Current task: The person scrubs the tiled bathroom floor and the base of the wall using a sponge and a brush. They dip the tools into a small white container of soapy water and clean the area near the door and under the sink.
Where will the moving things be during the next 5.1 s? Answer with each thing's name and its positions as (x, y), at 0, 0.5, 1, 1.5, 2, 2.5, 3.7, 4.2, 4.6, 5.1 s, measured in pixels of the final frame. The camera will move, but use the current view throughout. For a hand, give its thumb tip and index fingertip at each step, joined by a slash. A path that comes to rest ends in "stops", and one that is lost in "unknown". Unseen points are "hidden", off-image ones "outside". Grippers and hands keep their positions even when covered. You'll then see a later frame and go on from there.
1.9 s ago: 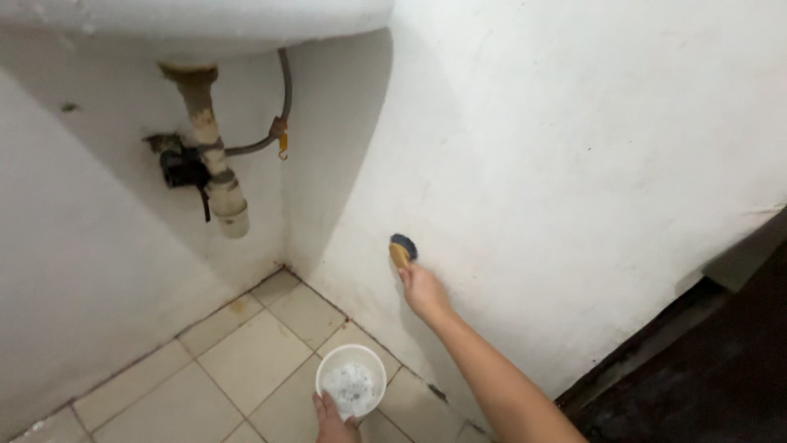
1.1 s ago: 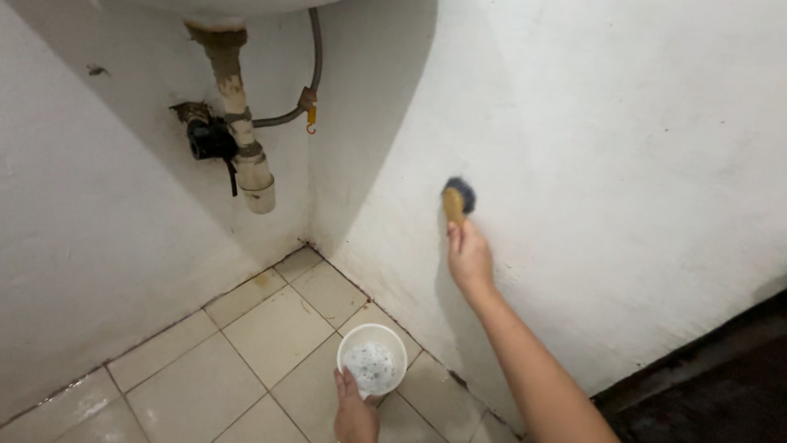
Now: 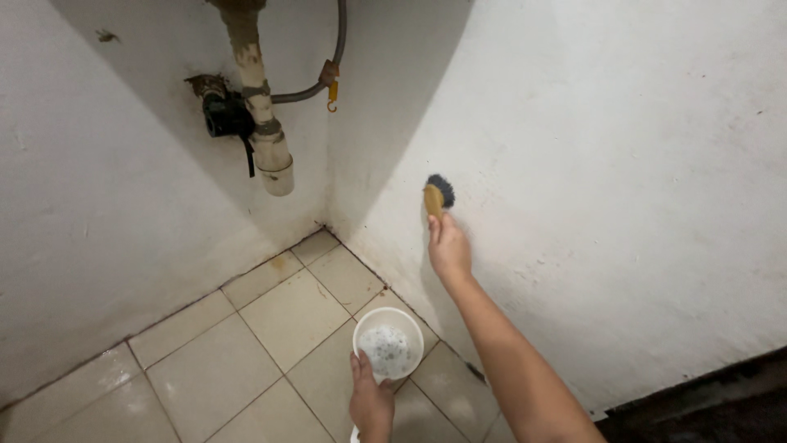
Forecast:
wooden-handled scrub brush: (437, 197) (438, 197) (460, 215) (445, 280) (445, 284) (463, 187) (516, 185) (468, 306) (466, 347) (613, 188)
white plastic water dipper: (389, 345) (388, 343) (386, 344) (384, 345) (381, 348) (383, 353) (381, 352) (417, 345) (484, 333) (486, 279)
left hand: (387, 381)/(358, 352) (387, 382)/(359, 353) (385, 383)/(357, 355) (383, 383)/(358, 357) (379, 388)/(341, 361) (380, 393)/(341, 364) (376, 395)/(365, 379) (404, 392)/(390, 384) (456, 387)/(439, 370) (469, 348)/(450, 322)
right hand: (430, 227)/(432, 234) (435, 226)/(435, 235) (463, 240)/(462, 245) (447, 288)/(455, 296) (444, 289)/(452, 296) (464, 203)/(463, 222) (524, 207)/(515, 224) (480, 326)/(482, 331) (476, 362)/(486, 353) (627, 202)/(634, 199)

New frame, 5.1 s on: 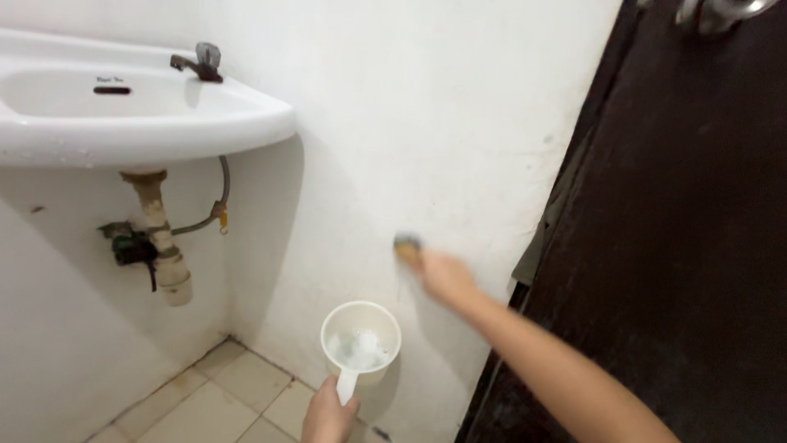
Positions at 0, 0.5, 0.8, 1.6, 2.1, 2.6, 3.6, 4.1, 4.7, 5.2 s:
wooden-handled scrub brush: (408, 251) (417, 241) (424, 239) (440, 195) (415, 199) (413, 202) (394, 207) (368, 202) (344, 176) (399, 181)
right hand: (416, 258)/(424, 255) (423, 246)/(431, 246) (429, 252)/(435, 262) (442, 224)/(443, 233) (417, 216)/(424, 218) (413, 209)/(423, 213) (396, 211)/(408, 215) (370, 212)/(383, 214) (346, 184)/(361, 187) (403, 196)/(415, 199)

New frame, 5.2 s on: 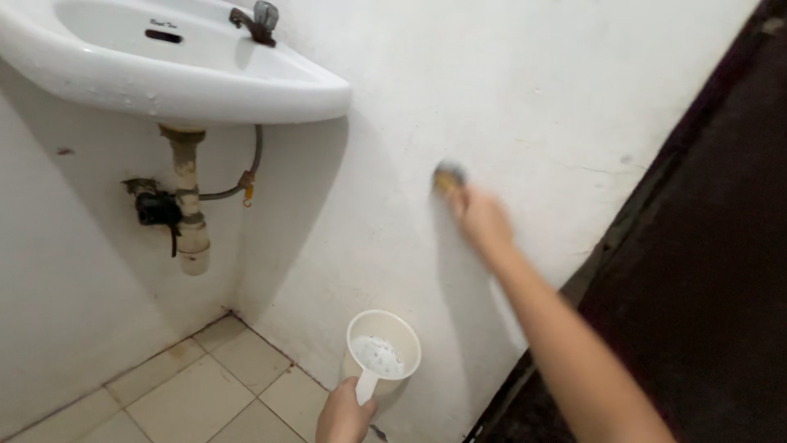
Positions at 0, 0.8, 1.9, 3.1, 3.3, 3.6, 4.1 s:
wooden-handled scrub brush: (449, 181) (475, 286) (455, 356) (475, 334) (521, 278) (477, 327) (488, 324)
white plastic water dipper: (382, 346) (397, 353) (414, 366) (429, 373) stops
left hand: (372, 402)/(360, 385) (380, 409)/(370, 391) (394, 424)/(385, 401) (406, 432)/(394, 408) stops
right hand: (452, 197)/(462, 202) (483, 290)/(489, 295) (459, 375)/(465, 383) (493, 345)/(489, 348) (525, 308)/(522, 314) (492, 341)/(487, 345) (503, 338)/(502, 346)

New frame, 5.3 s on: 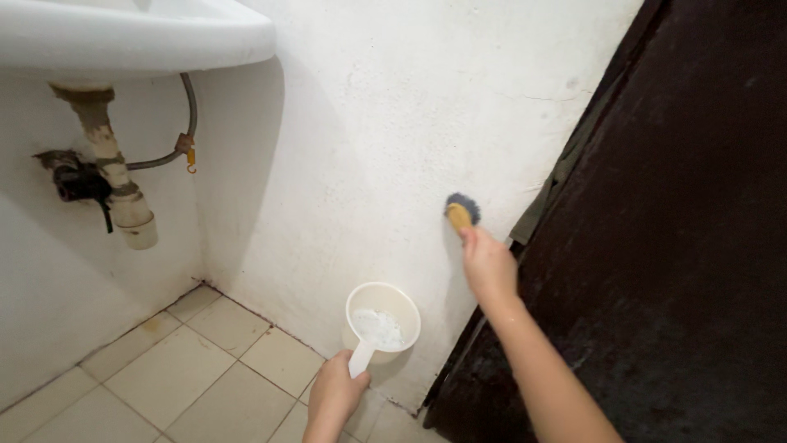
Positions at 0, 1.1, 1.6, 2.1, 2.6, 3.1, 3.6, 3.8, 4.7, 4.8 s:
wooden-handled scrub brush: (461, 214) (420, 260) (422, 257) (414, 216) (451, 238) (455, 252) (387, 291) (418, 232) (332, 399) (334, 398)
white plastic water dipper: (382, 317) (375, 317) (374, 319) (373, 316) (369, 317) (366, 316) (347, 328) (341, 335) (340, 383) (337, 386)
left hand: (365, 374)/(353, 360) (362, 375)/(348, 357) (360, 374)/(347, 357) (358, 371)/(345, 354) (356, 372)/(343, 358) (352, 373)/(341, 359) (335, 383)/(323, 370) (330, 389)/(318, 376) outside/(316, 430) outside/(316, 432)
right hand: (460, 240)/(461, 253) (430, 270)/(434, 284) (429, 263)/(435, 280) (421, 227)/(428, 243) (455, 248)/(462, 264) (458, 259)/(468, 276) (391, 292)/(402, 300) (421, 255)/(425, 262) (336, 407)/(345, 401) (338, 407)/(348, 400)

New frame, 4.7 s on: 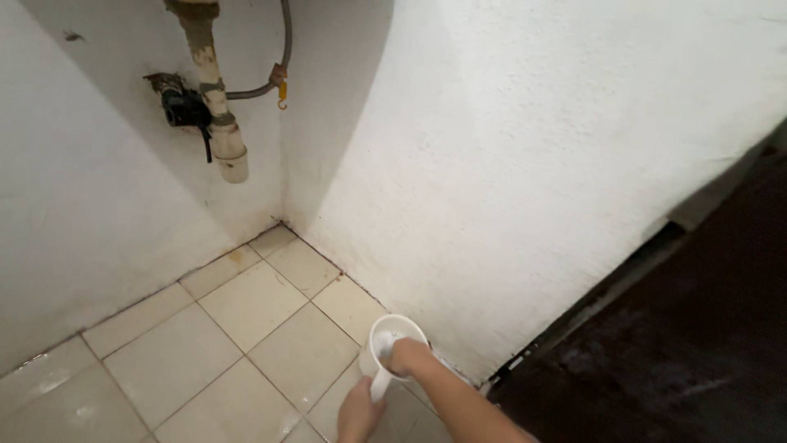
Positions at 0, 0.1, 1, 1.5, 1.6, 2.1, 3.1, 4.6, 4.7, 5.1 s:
wooden-handled scrub brush: (386, 359) (388, 358) (412, 286) (412, 302) (412, 289) (432, 295) (418, 268) (439, 355) (421, 340) (425, 336)
white plastic water dipper: (397, 346) (394, 349) (372, 339) (358, 331) (357, 331) (351, 329) stops
left hand: (382, 401)/(371, 385) (382, 404)/(371, 387) (352, 397)/(350, 362) (348, 388)/(336, 358) (348, 388)/(335, 358) (348, 387)/(333, 359) (354, 392)/(346, 358) (349, 401)/(353, 365) stops
right hand: (390, 367)/(399, 363) (392, 368)/(401, 363) (415, 292)/(421, 297) (414, 308)/(422, 314) (416, 298)/(423, 304) (434, 309)/(440, 313) (420, 287)/(426, 291) (437, 367)/(443, 370) (420, 354)/(426, 359) (426, 353)/(430, 354)

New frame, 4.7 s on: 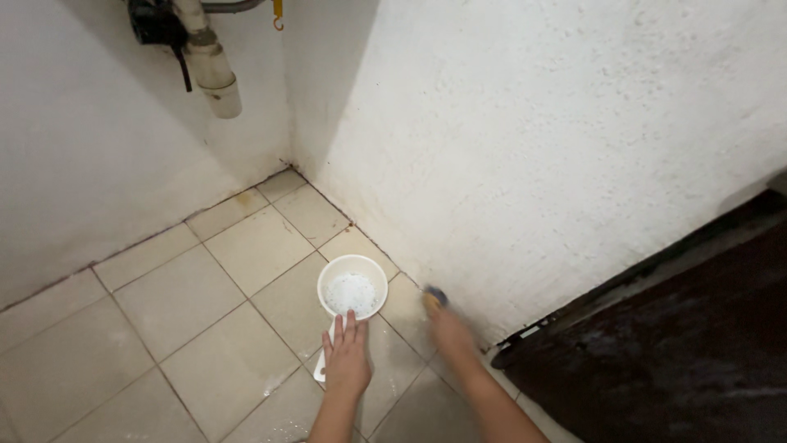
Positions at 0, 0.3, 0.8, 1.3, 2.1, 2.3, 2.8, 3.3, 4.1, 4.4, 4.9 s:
wooden-handled scrub brush: (433, 299) (438, 295) (430, 279) (472, 284) (475, 299) (484, 272) (522, 283) (510, 305) (505, 332) (507, 331) (487, 278)
right hand: (431, 312)/(436, 318) (438, 313)/(441, 313) (428, 295)/(433, 299) (472, 307)/(478, 310) (477, 318)/(480, 321) (479, 301)/(482, 307) (507, 311)/(508, 318) (501, 330)/(501, 335) (497, 346)/(486, 348) (497, 344)/(483, 346) (484, 305)/(483, 308)

